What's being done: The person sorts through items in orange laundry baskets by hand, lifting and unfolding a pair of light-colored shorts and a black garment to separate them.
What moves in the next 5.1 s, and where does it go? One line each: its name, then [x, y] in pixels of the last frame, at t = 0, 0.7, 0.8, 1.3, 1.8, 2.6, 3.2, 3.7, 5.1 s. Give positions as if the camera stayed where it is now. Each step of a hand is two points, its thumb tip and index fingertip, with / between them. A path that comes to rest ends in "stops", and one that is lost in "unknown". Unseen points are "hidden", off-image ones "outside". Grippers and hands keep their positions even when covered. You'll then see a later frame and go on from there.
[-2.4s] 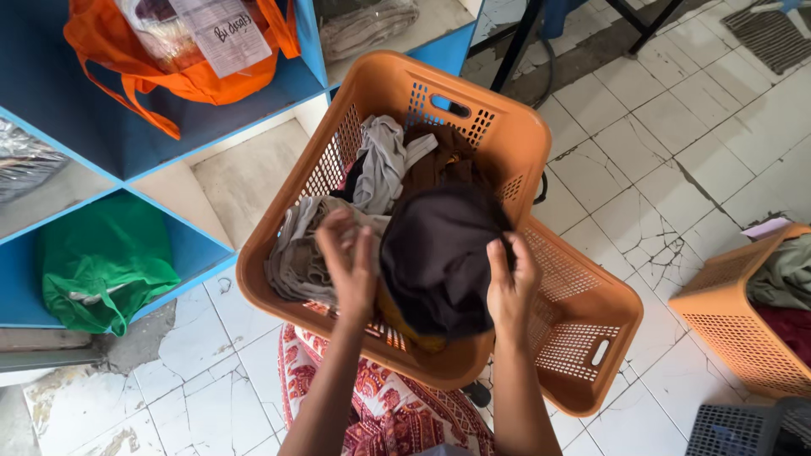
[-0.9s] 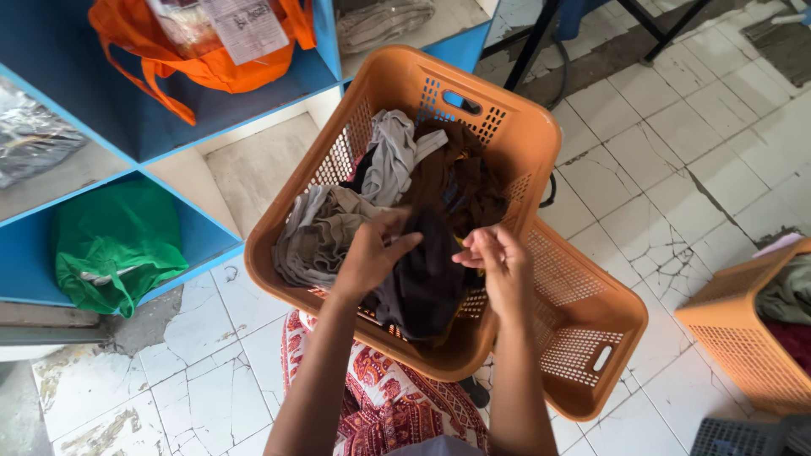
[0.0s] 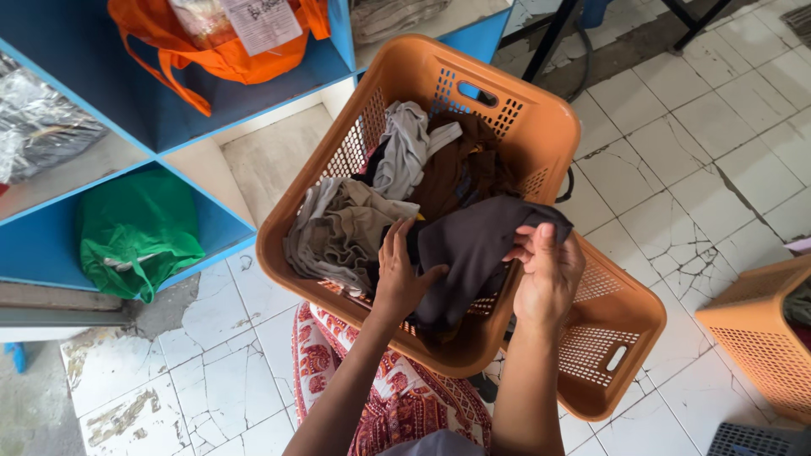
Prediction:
black garment: [469, 256] [434, 241] [429, 241] [456, 226] [463, 248] [427, 268] [434, 270] [431, 251] [414, 223]
left hand: [443, 269]/[411, 220] [409, 203]/[415, 208] [409, 194]/[414, 202] [454, 195]/[435, 161] [412, 251]/[410, 220] [441, 238]/[426, 190] [429, 221]/[443, 211] [402, 195]/[428, 195] [394, 161]/[393, 160]
right hand: [548, 226]/[531, 226] [459, 269]/[463, 254] [449, 271]/[451, 254] [487, 223]/[486, 239] [525, 225]/[524, 259] [457, 242]/[459, 227] [459, 244]/[479, 229] [472, 252]/[479, 236] [471, 227]/[476, 216]

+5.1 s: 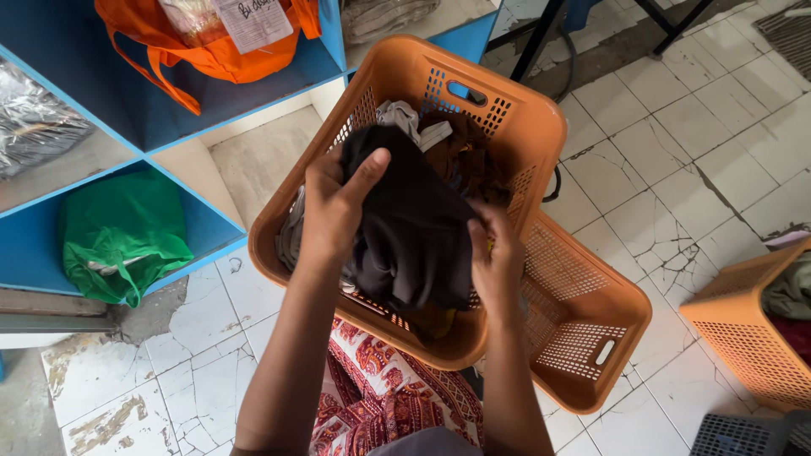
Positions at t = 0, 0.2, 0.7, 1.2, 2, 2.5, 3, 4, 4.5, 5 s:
black garment: [408, 222] [399, 227] [452, 243] [450, 238] [435, 243] [447, 230] [444, 244] [425, 250] [437, 250] [475, 244]
left hand: [389, 160]/[388, 159] [428, 177]/[409, 126] [397, 181]/[369, 156] [414, 225]/[414, 231] [409, 207]/[369, 194] [421, 226]/[424, 235] [432, 229]/[440, 230] [417, 240]/[421, 205] [432, 234]/[430, 196] [437, 275]/[427, 239]
right hand: [464, 226]/[468, 216] [426, 244]/[442, 228] [509, 232]/[498, 216] [493, 229]/[497, 211] [466, 227]/[469, 240] [476, 227]/[479, 226] [482, 229]/[488, 242] [435, 258]/[451, 245] [445, 256]/[466, 243] [530, 209]/[555, 212]

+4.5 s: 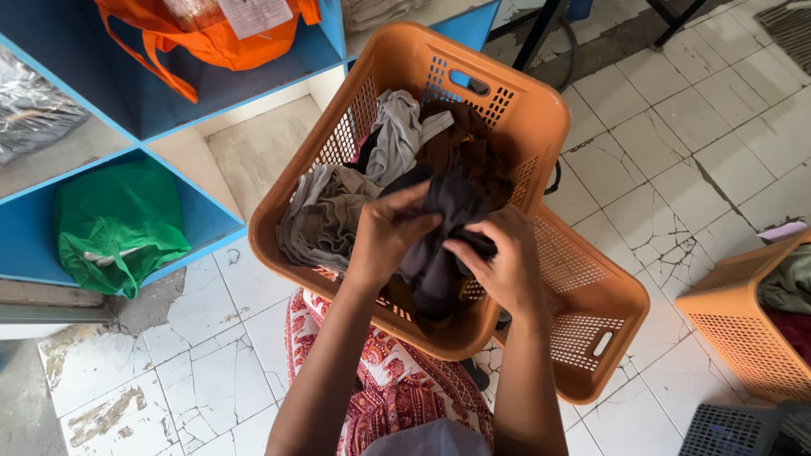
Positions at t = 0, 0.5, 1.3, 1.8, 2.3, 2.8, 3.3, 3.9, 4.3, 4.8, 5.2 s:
black garment: [441, 241] [480, 235] [424, 229] [447, 242] [440, 245] [462, 256] [469, 261] [442, 272] [466, 255] [445, 245] [451, 248]
left hand: [436, 225]/[435, 187] [441, 267]/[431, 231] [390, 184]/[397, 168] [420, 249]/[408, 216] [414, 203]/[423, 204] [435, 272]/[442, 231] [370, 230]/[383, 210] [425, 257]/[417, 218] [394, 257]/[395, 239] [425, 285]/[413, 256] [408, 274]/[399, 244]
right hand: [449, 246]/[470, 233] [536, 199]/[561, 202] [421, 259]/[437, 254] [485, 223]/[481, 212] [481, 227]/[494, 201] [515, 225]/[516, 239] [617, 215]/[610, 228] [470, 243]/[469, 241] [540, 217]/[549, 214] [434, 270]/[446, 257] [483, 242]/[485, 246]

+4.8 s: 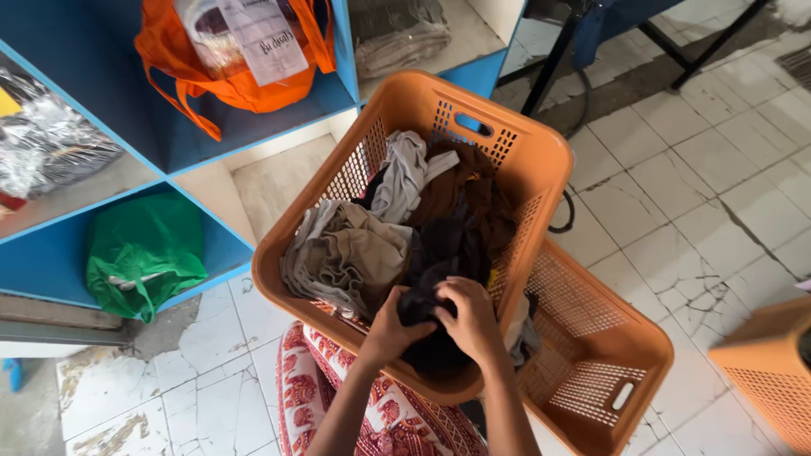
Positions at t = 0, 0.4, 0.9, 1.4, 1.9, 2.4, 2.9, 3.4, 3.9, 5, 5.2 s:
black garment: [444, 281] [448, 285] [462, 270] [437, 273] [493, 269] [420, 285] [446, 287] [421, 263] [481, 252] [452, 248] [441, 252]
left hand: [424, 321]/[412, 292] [406, 310]/[396, 280] [410, 243]/[427, 241] [413, 271]/[416, 237] [398, 263]/[392, 246] [410, 250]/[427, 240] [394, 245]/[394, 222] [413, 212]/[397, 168] [398, 249]/[407, 219] [432, 269]/[407, 245] [433, 262]/[420, 240]
right hand: [432, 306]/[443, 294] [478, 279]/[481, 282] [533, 230]/[536, 234] [460, 252]/[463, 253] [650, 193]/[643, 203] [443, 286]/[449, 229] [521, 211]/[513, 217] [468, 224]/[463, 211] [586, 194]/[583, 179] [495, 221]/[491, 216] [487, 230]/[482, 224]

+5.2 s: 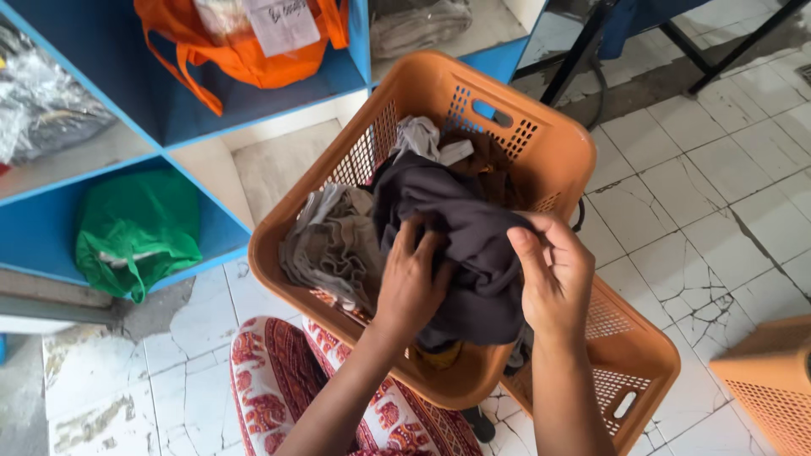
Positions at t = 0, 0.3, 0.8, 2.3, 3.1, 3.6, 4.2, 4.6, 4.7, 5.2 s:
black garment: [463, 247] [485, 298] [484, 243] [508, 197] [467, 204] [455, 245] [478, 247] [478, 259] [478, 266] [449, 250]
left hand: [452, 256]/[439, 232] [436, 253]/[429, 244] [441, 217]/[449, 211] [468, 226]/[435, 189] [421, 181]/[450, 181] [417, 207]/[434, 215] [431, 213]/[406, 197] [443, 256]/[432, 236] [436, 254]/[440, 244] [424, 223]/[437, 218]
right hand: [518, 228]/[511, 221] [555, 207]/[560, 201] [468, 303]/[489, 292] [563, 174]/[559, 170] [478, 207]/[488, 195] [511, 223]/[514, 220] [554, 226]/[555, 236] [540, 239]/[540, 257] [555, 236]/[552, 254] [466, 241]/[483, 230]

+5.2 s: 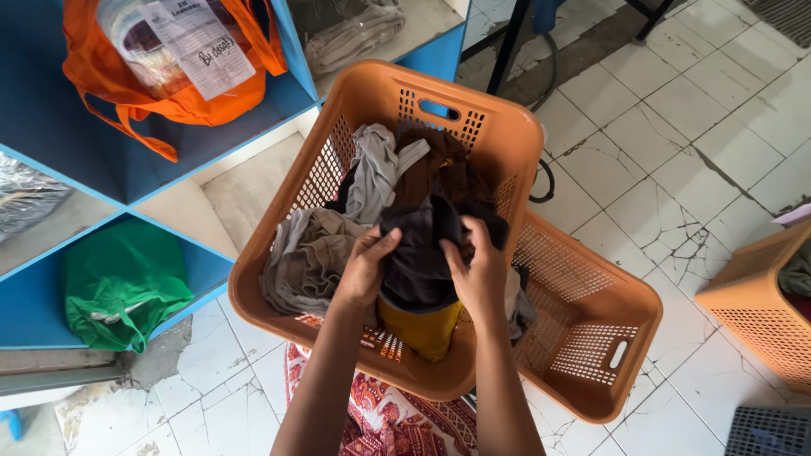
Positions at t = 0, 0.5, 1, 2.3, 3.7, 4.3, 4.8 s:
black garment: [428, 253] [459, 260] [437, 271] [405, 262] [410, 298] [406, 301] [411, 297]
left hand: [400, 233]/[411, 226] [409, 239]/[390, 246] [431, 248]/[409, 220] [391, 258]/[396, 244] [416, 269]/[399, 245] [403, 274]/[397, 261] [406, 272]/[388, 273]
right hand: [442, 242]/[458, 228] [554, 228]/[562, 224] [453, 242]/[460, 231] [433, 256]/[438, 233] [419, 256]/[418, 257] [410, 266]/[413, 270] [423, 255]/[424, 261]

